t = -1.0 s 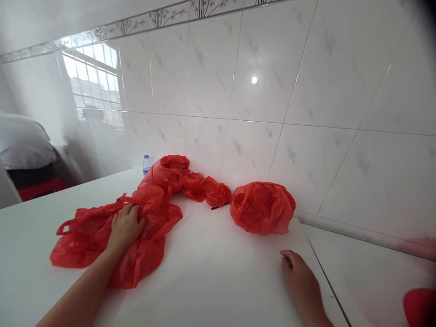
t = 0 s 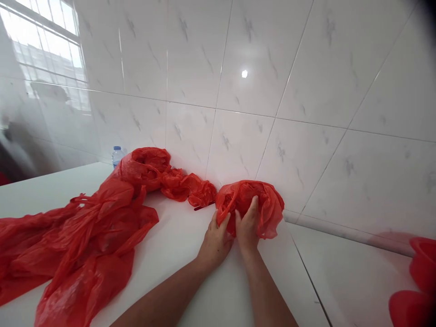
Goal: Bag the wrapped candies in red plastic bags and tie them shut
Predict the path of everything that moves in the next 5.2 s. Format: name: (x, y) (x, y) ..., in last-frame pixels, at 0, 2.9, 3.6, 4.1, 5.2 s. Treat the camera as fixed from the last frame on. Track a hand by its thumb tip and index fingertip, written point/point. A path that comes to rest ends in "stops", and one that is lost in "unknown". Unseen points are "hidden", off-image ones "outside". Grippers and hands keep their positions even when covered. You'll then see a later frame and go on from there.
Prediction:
red plastic bag: (253, 216) (260, 261) (261, 263) (272, 273) (276, 281)
left hand: (228, 240)/(230, 214) (224, 242)/(228, 245) (245, 279)/(246, 270) (235, 257)/(230, 255) (243, 289)/(245, 278)
right hand: (239, 209)/(255, 197) (295, 275)/(300, 278) (287, 285)/(295, 274) (333, 292)/(340, 290) (293, 286)/(296, 281)

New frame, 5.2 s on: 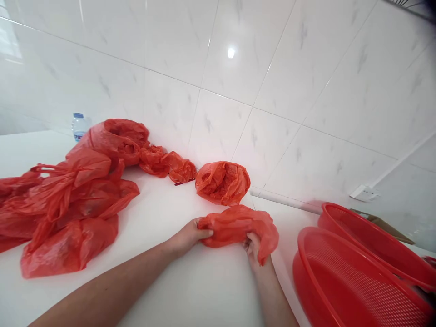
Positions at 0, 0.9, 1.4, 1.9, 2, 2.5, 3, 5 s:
red plastic bag: (237, 227) (220, 228) (222, 233) (216, 225) (218, 229) (217, 237) (219, 246) (218, 233)
red plastic colander: (358, 283) (358, 283) (358, 283) (358, 283) (358, 283) (358, 283) (358, 283) (359, 306)
left hand: (214, 232)/(216, 226) (192, 206)/(194, 209) (192, 205)/(190, 208) (223, 255)/(224, 255) (218, 260)/(217, 261) (207, 266)/(214, 271) (225, 275)/(222, 280) (244, 305)/(240, 323)
right hand: (248, 230)/(250, 228) (244, 239)/(259, 213) unknown

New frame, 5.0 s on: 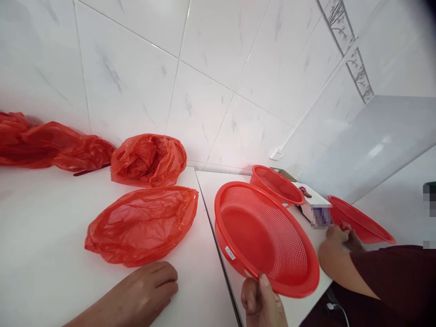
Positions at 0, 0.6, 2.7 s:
red plastic colander: (264, 238) (241, 201) (278, 236)
left hand: (172, 287)/(169, 305) (169, 289)/(168, 304) (141, 266)/(150, 270)
right hand: (262, 274)/(253, 311) (240, 226)/(227, 238) unknown

